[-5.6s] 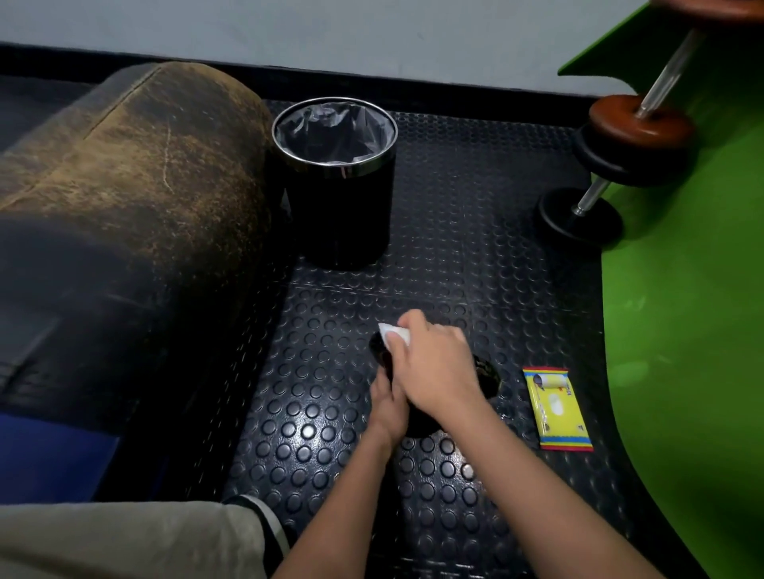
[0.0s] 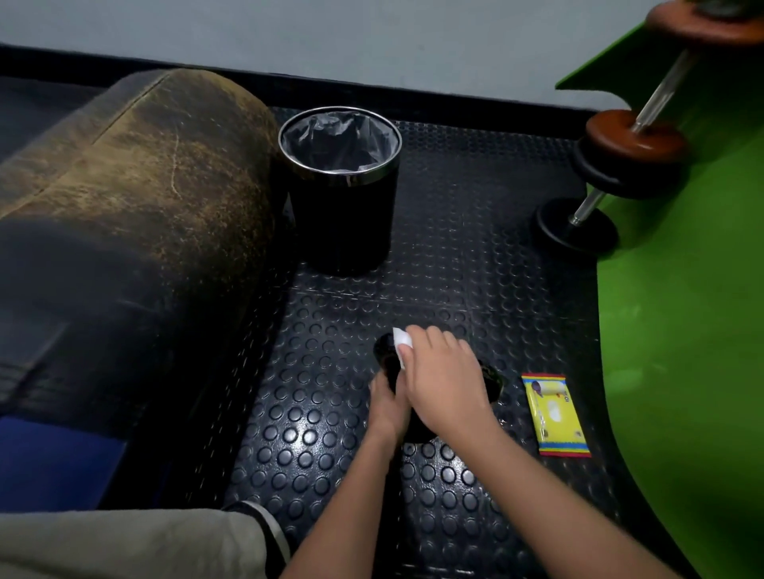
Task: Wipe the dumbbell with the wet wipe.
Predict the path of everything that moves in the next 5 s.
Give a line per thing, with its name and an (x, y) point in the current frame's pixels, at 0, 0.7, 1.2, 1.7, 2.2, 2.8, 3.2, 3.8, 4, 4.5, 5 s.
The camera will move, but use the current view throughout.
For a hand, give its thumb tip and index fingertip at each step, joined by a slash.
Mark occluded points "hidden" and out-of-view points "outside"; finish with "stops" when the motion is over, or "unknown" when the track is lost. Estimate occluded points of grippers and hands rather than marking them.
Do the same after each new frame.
white wet wipe: (402, 339) (439, 354) (465, 364) (416, 352) (439, 355) (436, 350) (434, 363) (408, 366) (450, 359) (407, 364) (444, 346)
black kettlebell: hidden hidden (426, 388) (426, 395) (423, 396) (433, 398) (432, 402) (422, 399) (432, 399) (423, 399) (433, 397)
right hand: (406, 341)/(410, 333) (372, 341)/(378, 339) (485, 354)/(464, 369) (432, 349)/(421, 345) (449, 353)/(439, 350) (462, 332)/(452, 357) (454, 351)/(440, 352) (424, 358)/(415, 353) (475, 347)/(458, 358) (425, 353)/(416, 357) (475, 334)/(457, 354)

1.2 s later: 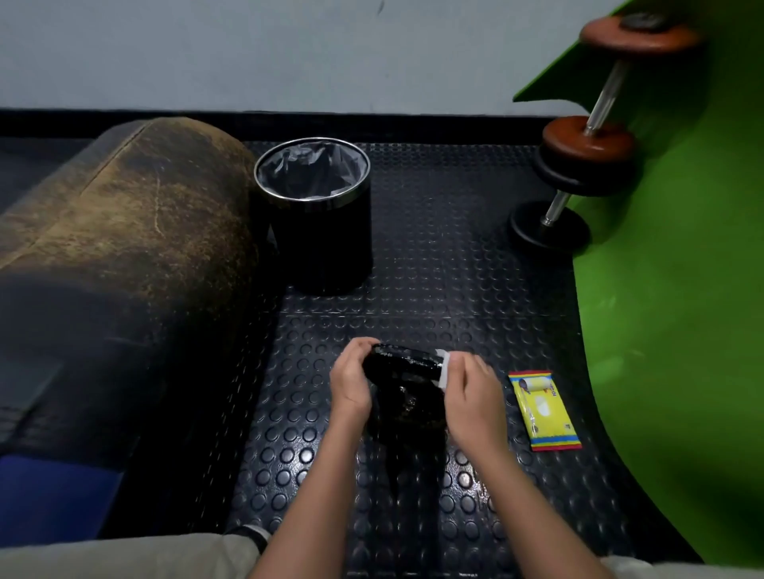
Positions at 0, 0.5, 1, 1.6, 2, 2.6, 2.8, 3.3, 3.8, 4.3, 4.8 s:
white wet wipe: (443, 368) (396, 361) (417, 361) (415, 357) (413, 369) (388, 374) (428, 364) (387, 373) (423, 352) (428, 365) (399, 367)
left hand: (368, 348)/(385, 347) (371, 351)/(381, 375) (373, 357)/(380, 380) (371, 357)/(375, 377) (371, 357)/(379, 380) (370, 358)/(381, 381) (369, 354)/(377, 378) stops
right hand: (460, 356)/(443, 372) (408, 356)/(400, 354) (424, 358)/(418, 356) (437, 337)/(432, 362) (429, 356)/(418, 358) (402, 365)/(395, 361) (449, 350)/(436, 363) (402, 360)/(396, 365) (449, 337)/(437, 359) (449, 353)/(433, 357) (416, 355)/(407, 359)

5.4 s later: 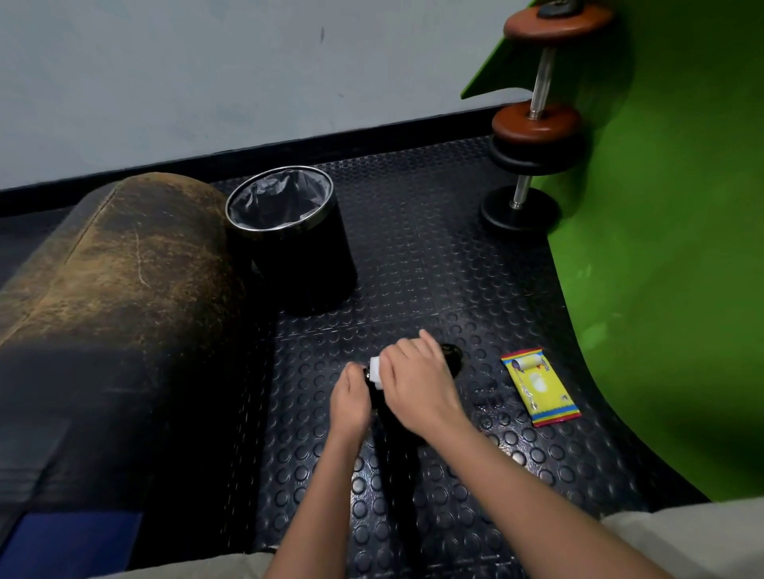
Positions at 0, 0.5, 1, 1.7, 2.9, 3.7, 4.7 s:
white wet wipe: (375, 371) (423, 346) (427, 352) (429, 351) (396, 360) (401, 360) (404, 366)
right hand: (388, 353)/(387, 367) (444, 331)/(437, 358) (443, 338)/(436, 360) (448, 341)/(434, 352) (413, 345)/(408, 359) (418, 345)/(412, 359) (419, 356)/(410, 348)

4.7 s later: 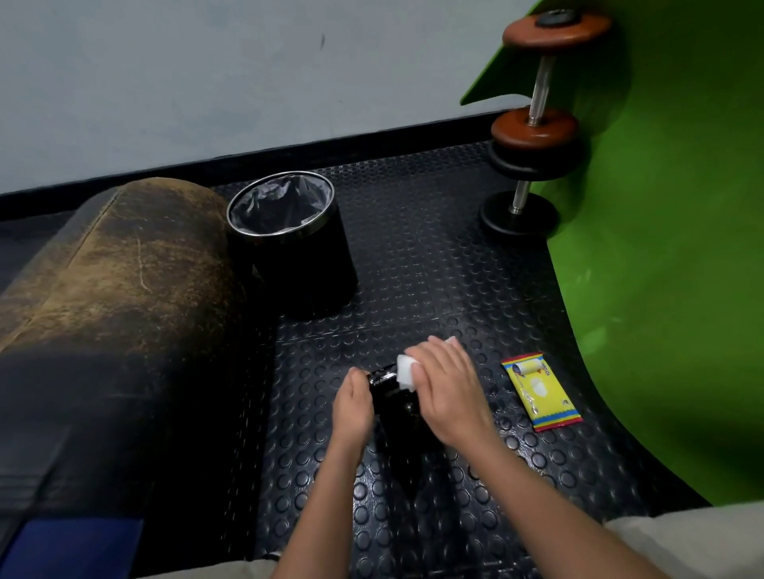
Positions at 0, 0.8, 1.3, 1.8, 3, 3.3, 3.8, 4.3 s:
white wet wipe: (406, 371) (400, 370) (418, 350) (438, 348) (403, 365) (439, 358) (412, 361) (425, 351)
right hand: (421, 361)/(412, 353) (413, 356)/(406, 360) (436, 334)/(430, 356) (455, 336)/(442, 361) (416, 352)/(410, 361) (455, 350)/(440, 347) (427, 351)/(415, 348) (443, 338)/(438, 361)

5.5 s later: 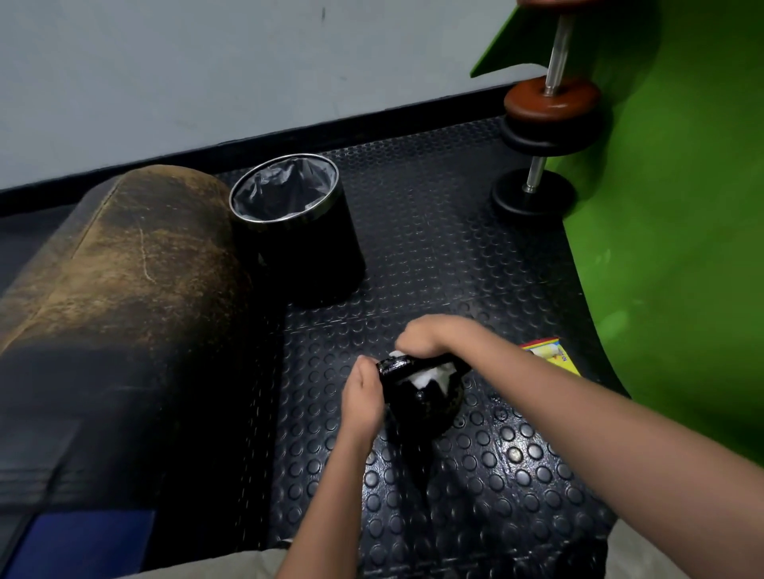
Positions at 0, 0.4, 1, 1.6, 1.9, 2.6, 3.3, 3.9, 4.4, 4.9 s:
white wet wipe: (427, 374) (441, 370) (422, 374) (388, 360) (443, 367) (410, 356) (386, 368) (407, 358) (408, 360) (389, 368)
right hand: (403, 344)/(412, 360) (419, 337)/(435, 353) (400, 337)/(413, 351) (397, 338)/(412, 359) (426, 329)/(449, 350) (413, 327)/(432, 356) (387, 338)/(407, 368) (414, 330)/(433, 364) (414, 329)/(436, 363) (392, 341)/(413, 370)

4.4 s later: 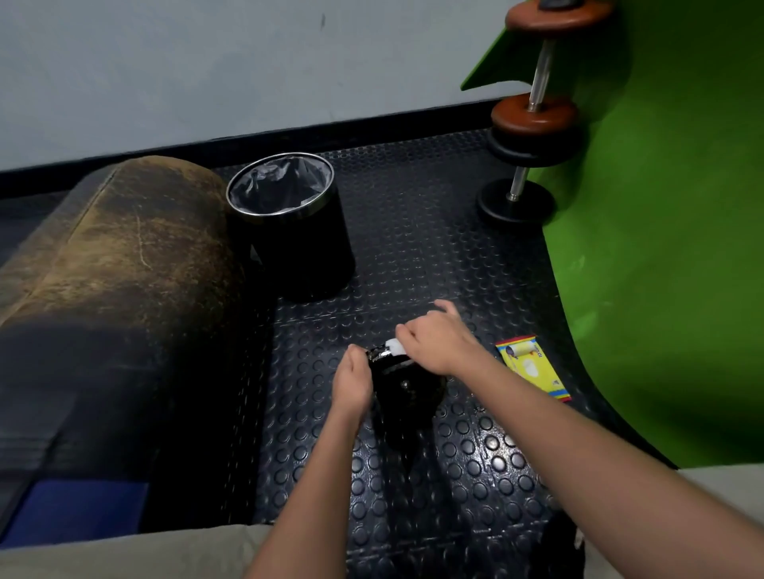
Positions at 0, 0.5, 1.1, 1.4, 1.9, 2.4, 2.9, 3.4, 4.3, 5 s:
white wet wipe: (395, 347) (377, 355) (419, 344) (413, 334) (421, 341) (411, 340) (407, 342) (403, 346) (431, 336) (419, 338)
black kettlebell: (407, 384) (406, 390) (407, 382) (393, 380) (417, 372) (401, 377) (417, 374) (421, 373) (403, 373) (415, 370)
right hand: (401, 319)/(422, 351) (381, 329)/(400, 358) (432, 336)/(425, 323) (412, 335)/(425, 311) (411, 338)/(395, 351) (430, 324)/(412, 336) (391, 352)/(389, 342) (386, 342)/(385, 350) (430, 324)/(420, 328) (401, 339)/(407, 339)

